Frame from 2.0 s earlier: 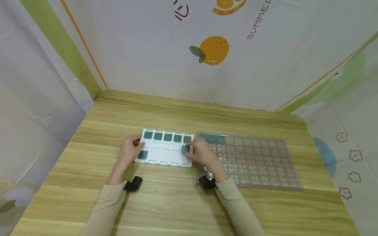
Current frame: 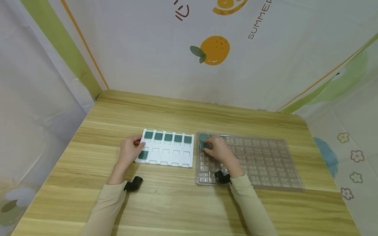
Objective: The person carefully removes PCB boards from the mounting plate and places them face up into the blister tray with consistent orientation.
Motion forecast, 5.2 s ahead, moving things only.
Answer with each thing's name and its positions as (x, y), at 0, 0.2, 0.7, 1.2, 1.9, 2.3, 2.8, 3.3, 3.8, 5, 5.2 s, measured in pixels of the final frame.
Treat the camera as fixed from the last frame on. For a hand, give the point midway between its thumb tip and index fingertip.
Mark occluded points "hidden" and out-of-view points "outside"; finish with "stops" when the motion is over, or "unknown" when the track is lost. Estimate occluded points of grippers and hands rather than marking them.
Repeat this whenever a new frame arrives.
green square PCB board: (143, 155) (143, 155) (143, 155) (143, 155) (143, 155) (143, 155) (143, 155) (143, 155) (143, 154) (152, 152) (157, 151)
right hand: (201, 147) (200, 147) (194, 148) (184, 150) (167, 152) (155, 154) (145, 155) (142, 155) (141, 156) (150, 153) (154, 153)

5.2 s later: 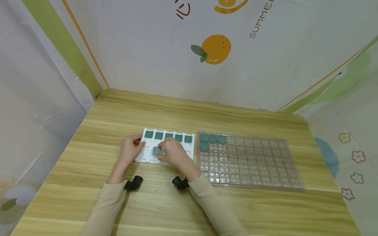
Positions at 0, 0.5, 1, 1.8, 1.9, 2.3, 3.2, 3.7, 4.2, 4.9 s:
green square PCB board: (157, 151) (165, 149) (173, 150) (190, 149) (192, 149) (210, 147) (214, 146) (214, 146) (214, 146) hidden
right hand: (154, 152) (162, 150) (171, 150) (188, 151) (190, 151) (202, 149) (212, 148) (212, 147) (207, 145) (196, 141)

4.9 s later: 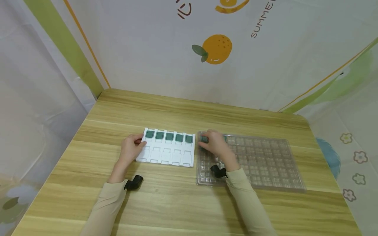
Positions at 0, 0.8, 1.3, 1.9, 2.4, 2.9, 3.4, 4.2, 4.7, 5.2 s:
green square PCB board: (189, 139) (189, 139) (189, 139) (190, 138) (193, 138) (199, 139) (209, 141) (218, 144) (224, 147) (224, 147)
right hand: (196, 141) (187, 139) (186, 140) (186, 139) (190, 140) (196, 141) (202, 143) (216, 146) (222, 148) (222, 149)

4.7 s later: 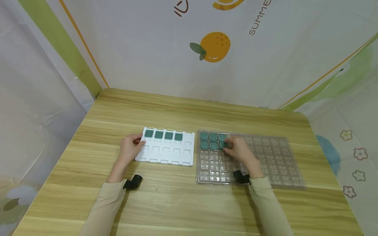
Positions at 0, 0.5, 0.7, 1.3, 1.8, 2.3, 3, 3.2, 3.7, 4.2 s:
right hand: (222, 147) (222, 147) (221, 147) (207, 143) (192, 138) (182, 137) (176, 138) (176, 137) (177, 137) (181, 140)

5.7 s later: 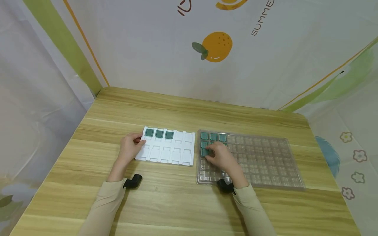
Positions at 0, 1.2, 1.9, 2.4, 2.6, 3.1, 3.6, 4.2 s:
right hand: (203, 154) (197, 150) (183, 145) (177, 141) (174, 139) (168, 136) stops

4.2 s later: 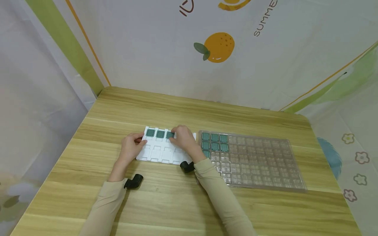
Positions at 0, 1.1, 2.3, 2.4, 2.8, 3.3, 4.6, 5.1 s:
green square PCB board: (170, 135) (182, 140) (202, 147) (204, 147) (214, 150) (216, 155) hidden hidden
right hand: (168, 136) (180, 141) (200, 148) (202, 148) (211, 151) (213, 157) (200, 149) (187, 144)

